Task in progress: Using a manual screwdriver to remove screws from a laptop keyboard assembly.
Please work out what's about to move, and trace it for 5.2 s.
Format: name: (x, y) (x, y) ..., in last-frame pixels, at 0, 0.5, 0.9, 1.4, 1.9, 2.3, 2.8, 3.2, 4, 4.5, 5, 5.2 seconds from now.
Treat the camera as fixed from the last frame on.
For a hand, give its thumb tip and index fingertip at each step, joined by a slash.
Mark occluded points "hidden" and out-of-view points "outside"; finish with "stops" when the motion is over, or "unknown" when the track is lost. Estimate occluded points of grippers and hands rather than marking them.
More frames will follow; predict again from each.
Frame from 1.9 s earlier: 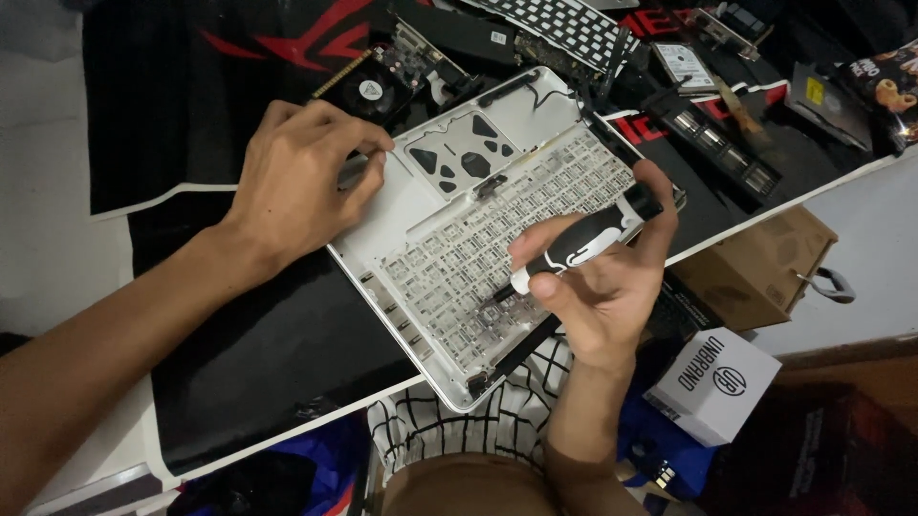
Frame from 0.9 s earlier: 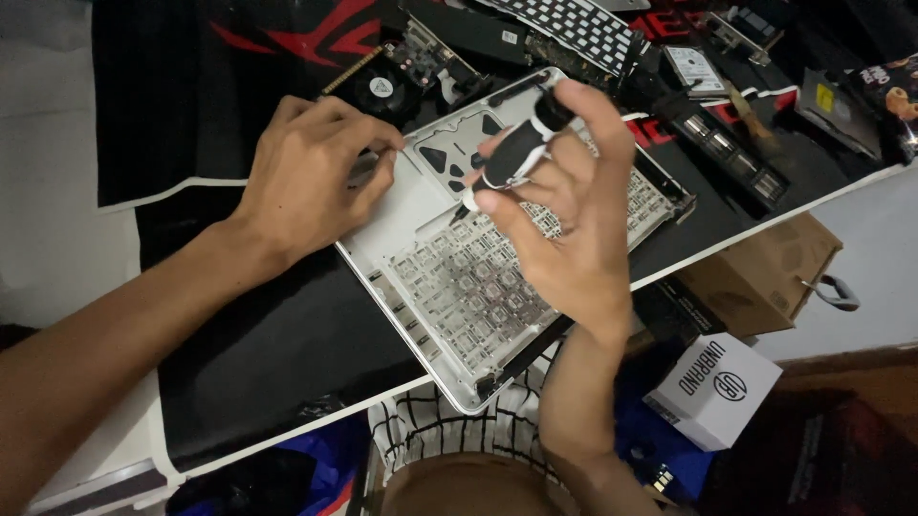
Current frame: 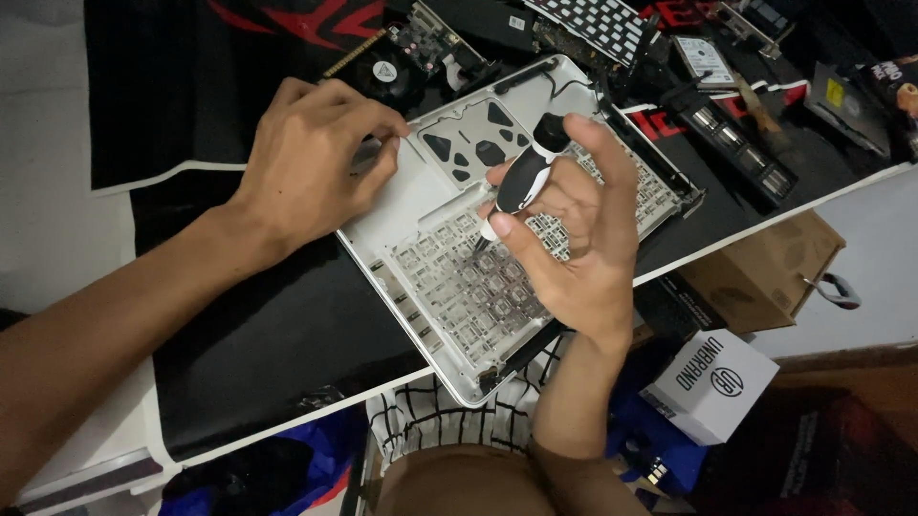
black and white screwdriver: (522, 183) (525, 186) (526, 200) (520, 191) (522, 196) (523, 201) (519, 198) (516, 200) (516, 199) (523, 203) (512, 196) (505, 201)
left hand: (394, 144)/(405, 129) (396, 144)/(403, 130) (395, 141)/(405, 131) (483, 261)/(491, 231) (488, 267)/(490, 249) (478, 267)/(487, 246) (480, 268)/(479, 244) (478, 268)/(476, 248) (481, 262)/(471, 251) (485, 265)/(477, 250) (479, 280)/(471, 242) (476, 282)/(473, 238)
right hand: (495, 211)/(575, 124) (498, 216)/(578, 129) (495, 226)/(572, 163) (487, 231)/(563, 151) (499, 227)/(549, 139) (498, 228)/(549, 140) (500, 230)/(558, 114) (484, 239)/(525, 130) (478, 252)/(503, 159) (481, 245)/(500, 159) (488, 234)/(508, 143) (472, 247)/(492, 163)

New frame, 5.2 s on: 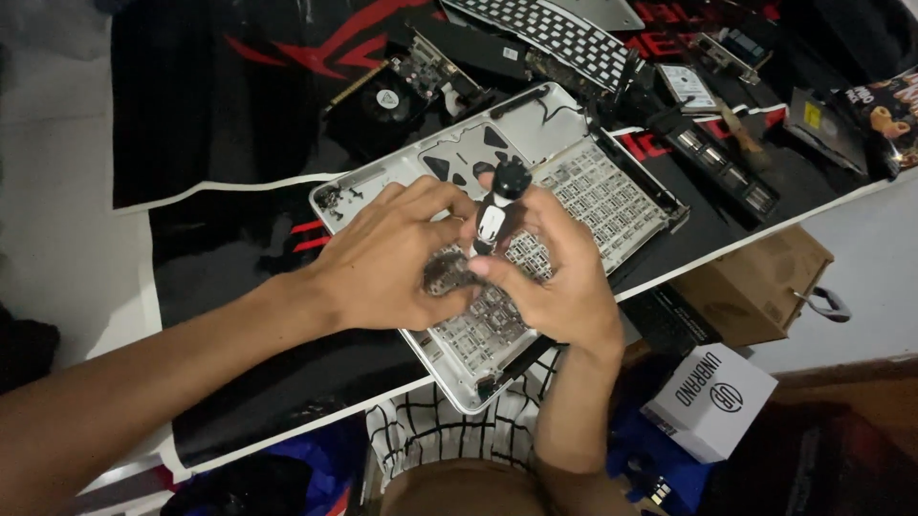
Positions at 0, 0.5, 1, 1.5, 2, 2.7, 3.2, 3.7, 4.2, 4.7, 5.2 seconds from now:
black and white screwdriver: (495, 219) (509, 204) (515, 202) (506, 203) (501, 206) (523, 219) (517, 218) (519, 218) (517, 219) (516, 215) (511, 213)
left hand: (470, 296)/(466, 255) (459, 276)/(468, 267) (458, 279)/(467, 272) (459, 279)/(467, 278) (461, 283)/(466, 274) (471, 280)/(468, 275) (472, 280)/(473, 269) stops
right hand: (465, 262)/(482, 185) (493, 244)/(505, 168) (495, 243)/(519, 158) (493, 248)/(533, 155) (488, 249)/(533, 149) (485, 249)/(532, 146) (478, 256)/(524, 152) (478, 253)/(521, 154) (476, 254)/(515, 157) (479, 252)/(511, 157) (475, 253)/(525, 154)

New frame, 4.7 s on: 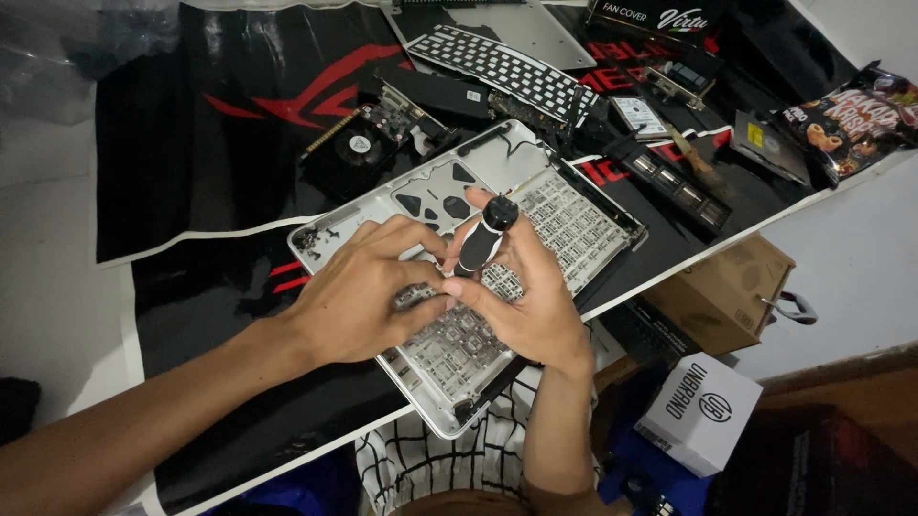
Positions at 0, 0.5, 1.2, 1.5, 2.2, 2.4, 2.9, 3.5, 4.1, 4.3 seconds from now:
black and white screwdriver: (479, 245) (474, 244) (469, 236) (470, 236) (467, 241) (465, 244) (472, 245) (476, 249) (467, 249) (461, 251)
left hand: (449, 308)/(454, 291) (448, 305)/(449, 291) (448, 298)/(447, 289) (447, 297)/(444, 287) (444, 299)/(445, 286) (447, 299)/(444, 291) (456, 307)/(447, 291) (450, 304)/(447, 297) (437, 308)/(445, 297) (432, 309)/(437, 301)
right hand: (448, 281)/(470, 193) (445, 283)/(483, 190) (448, 273)/(503, 180) (446, 273)/(502, 180) (451, 275)/(499, 187) (443, 283)/(490, 185) (446, 286)/(480, 191) (451, 283)/(467, 195) (446, 282)/(455, 209) (444, 292)/(469, 192)

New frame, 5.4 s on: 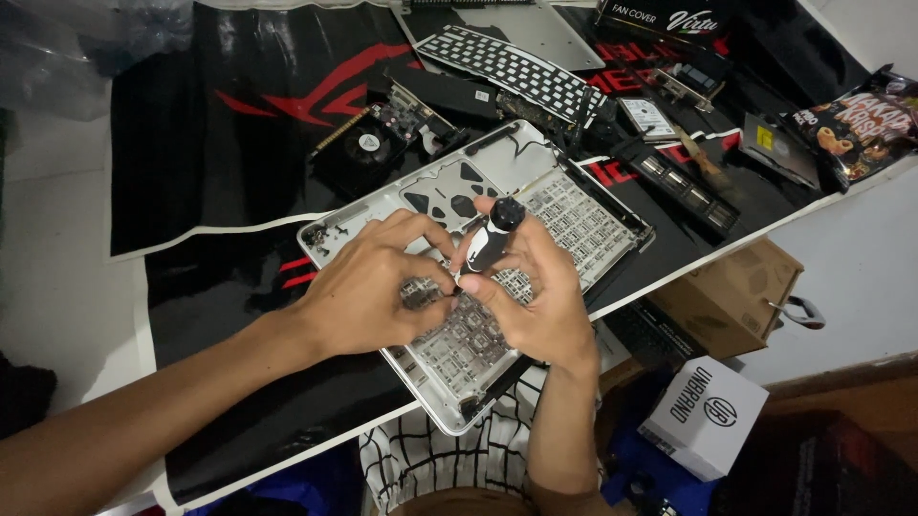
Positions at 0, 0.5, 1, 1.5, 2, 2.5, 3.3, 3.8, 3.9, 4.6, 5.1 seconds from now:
black and white screwdriver: (486, 245) (491, 243) (514, 237) (520, 230) (525, 231) (559, 231) (547, 232) stops
left hand: (440, 305)/(446, 298) (441, 306)/(447, 299) (450, 287)/(453, 285) (432, 280)/(449, 286) (444, 289)/(452, 284) (416, 210)/(411, 202) (386, 222)/(378, 216) (390, 222)/(378, 217) (388, 221)/(378, 217) stops
right hand: (460, 279)/(478, 199) (465, 278)/(486, 200) (481, 261)/(520, 191) (484, 253)/(527, 181) (486, 254)/(536, 181) (516, 244)/(576, 191) (506, 250)/(556, 194) (502, 252)/(554, 194) (502, 252)/(553, 194) stops

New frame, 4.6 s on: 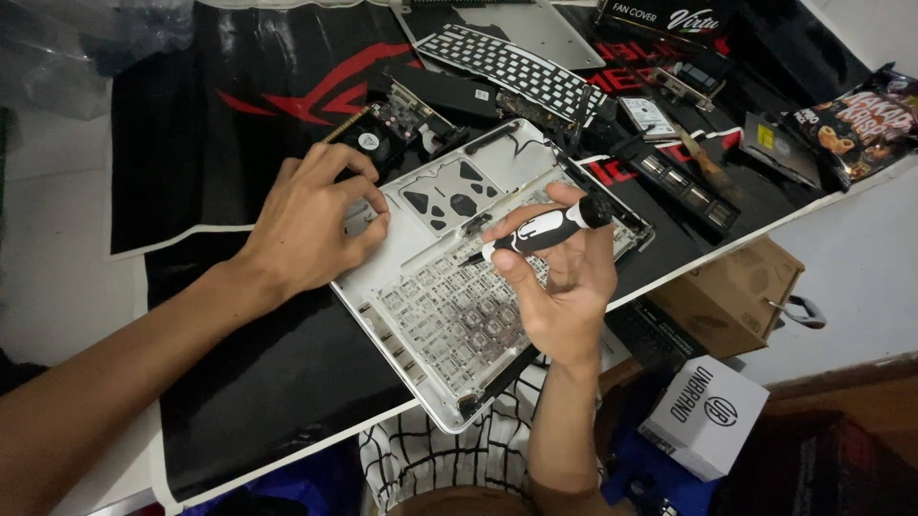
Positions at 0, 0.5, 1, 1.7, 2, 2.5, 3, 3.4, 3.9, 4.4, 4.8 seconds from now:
left hand: (384, 221)/(380, 213) (383, 222)/(379, 214) (382, 223)/(381, 214) (378, 226)/(385, 217) (378, 224)/(385, 216) (378, 224)/(388, 217) (380, 224)/(387, 219) (382, 207)/(381, 207) (370, 213)/(388, 224) (356, 214)/(339, 260) (400, 371)/(394, 372)
right hand: (500, 251)/(548, 193) (499, 252)/(546, 193) (500, 251)/(548, 191) (499, 250)/(547, 191) (498, 252)/(547, 193) (498, 252)/(547, 193) (498, 253)/(548, 195) (496, 252)/(548, 195) (496, 254)/(547, 192) (497, 253)/(544, 194) (509, 236)/(656, 178)

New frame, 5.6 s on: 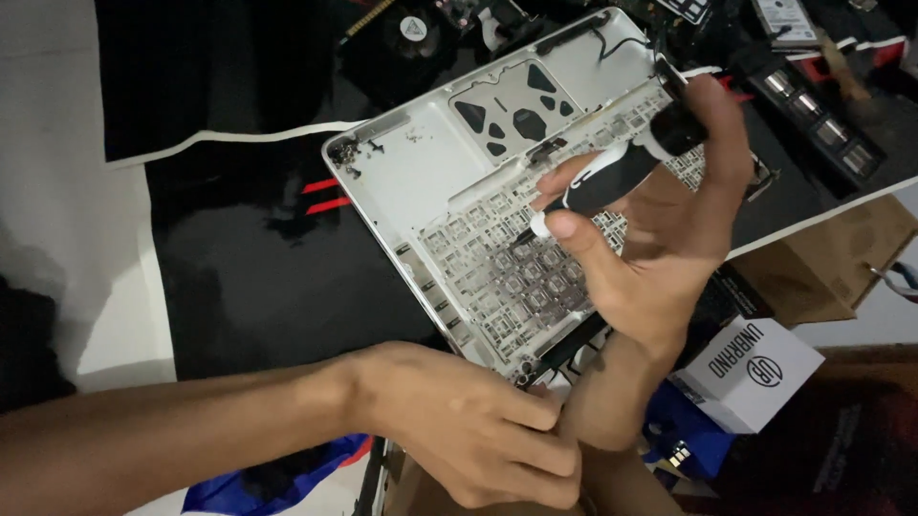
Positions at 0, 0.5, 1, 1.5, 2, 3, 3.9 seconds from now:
black and white screwdriver: (607, 178) (596, 162) (605, 164) (607, 191) (639, 205) (648, 217) (649, 241)
left hand: (551, 458)/(519, 451) (536, 436)/(489, 432) (514, 432)/(483, 416) (510, 439)/(475, 417) (508, 443)/(489, 421) (513, 437)/(480, 413) (515, 437)/(487, 418)
right hand: (557, 212)/(694, 96) (554, 184)/(688, 94) (571, 192)/(703, 94) (565, 227)/(719, 109) (584, 229)/(732, 139) (608, 241)/(732, 150) (607, 259)/(717, 176)

